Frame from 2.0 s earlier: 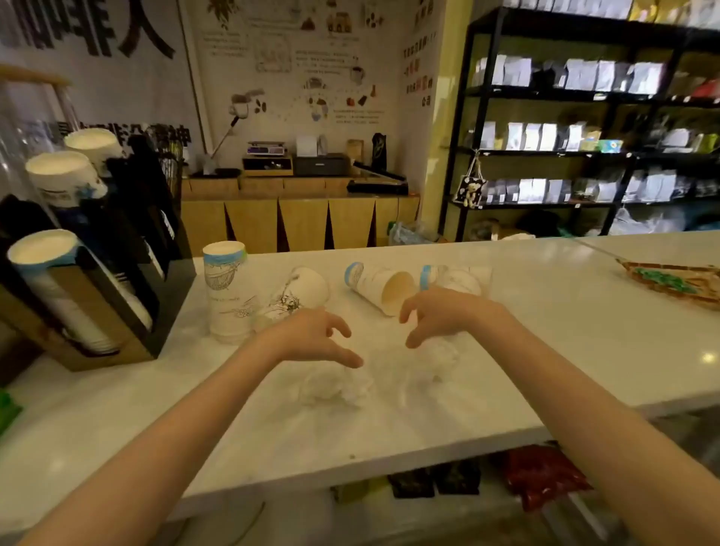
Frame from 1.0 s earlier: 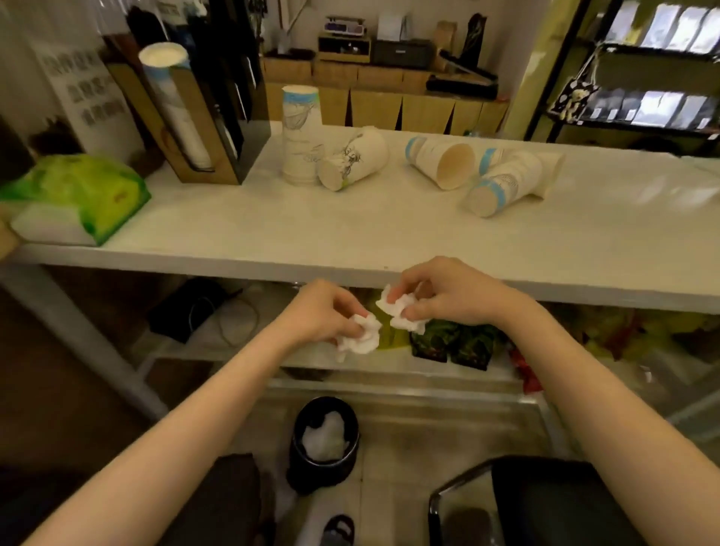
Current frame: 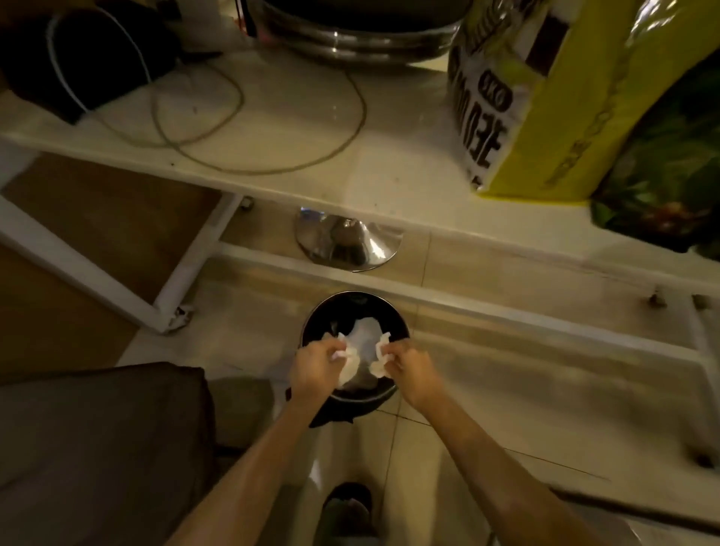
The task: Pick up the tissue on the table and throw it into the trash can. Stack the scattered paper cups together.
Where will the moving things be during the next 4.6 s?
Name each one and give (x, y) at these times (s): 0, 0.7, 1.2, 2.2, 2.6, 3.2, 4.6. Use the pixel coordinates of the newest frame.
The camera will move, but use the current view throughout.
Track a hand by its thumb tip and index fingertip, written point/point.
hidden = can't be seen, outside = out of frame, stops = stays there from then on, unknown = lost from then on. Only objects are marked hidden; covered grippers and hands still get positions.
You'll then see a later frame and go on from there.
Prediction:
left hand: (340, 356)/(345, 349) (358, 374)/(346, 331) unknown
right hand: (387, 363)/(383, 353) (398, 365)/(399, 325) unknown

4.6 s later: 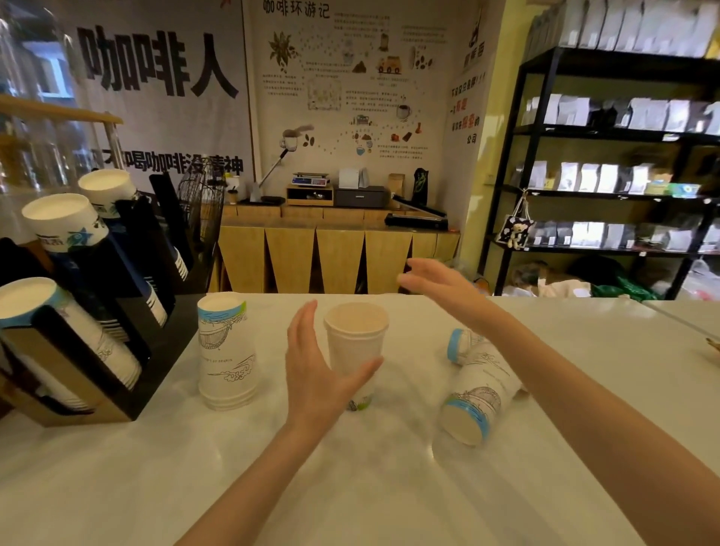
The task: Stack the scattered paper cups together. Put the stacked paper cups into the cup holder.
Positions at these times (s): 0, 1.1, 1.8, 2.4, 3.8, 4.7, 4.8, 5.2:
paper cup with black drawing and green patch: (357, 362) (357, 362) (357, 362) (357, 362) (360, 357) (225, 254) (221, 265) (222, 315)
white paper cup with blue band: (479, 399) (490, 362) (356, 262) (362, 312) hidden hidden hidden hidden
white paper cup with blue band: (472, 349) (518, 365) (452, 244) (379, 258) hidden hidden hidden hidden
left hand: (383, 353)/(313, 297) (503, 384)/(471, 322) (377, 287)/(330, 220) (379, 328)/(335, 268) (365, 319)/(370, 289) (243, 307)/(201, 282) (242, 315)/(198, 295) (249, 360)/(208, 350)
right hand: (395, 276)/(405, 257) (516, 370)/(537, 348) (484, 248)/(481, 239) (365, 246)/(382, 195) (348, 387)/(360, 347) (215, 234)/(244, 184) (207, 244)/(237, 195) (203, 302)/(223, 250)

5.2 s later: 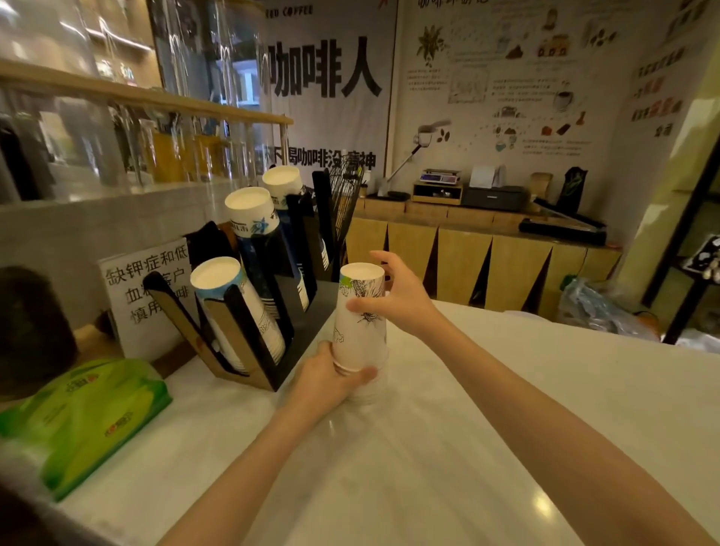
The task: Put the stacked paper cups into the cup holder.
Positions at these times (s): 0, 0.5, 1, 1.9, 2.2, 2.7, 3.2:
paper cup with black drawing and green patch: (360, 315) (362, 324) (363, 321) (190, 133) (179, 187) (209, 248) (199, 264)
short stack of paper cups with blue-green band: (360, 381) (359, 393) (363, 392) (169, 253) (162, 285) hidden hidden
left hand: (379, 366)/(341, 345) (379, 395)/(333, 332) (381, 395)/(345, 329) (222, 258)/(195, 180) (207, 293)/(179, 220) (217, 316)/(215, 274) (216, 302)/(192, 223)
right hand: (347, 301)/(370, 251) (365, 365)/(377, 310) (359, 392)/(374, 331) (210, 211)/(230, 185) (188, 241)/(216, 215) (194, 275)/(238, 264) (242, 266)/(245, 268)

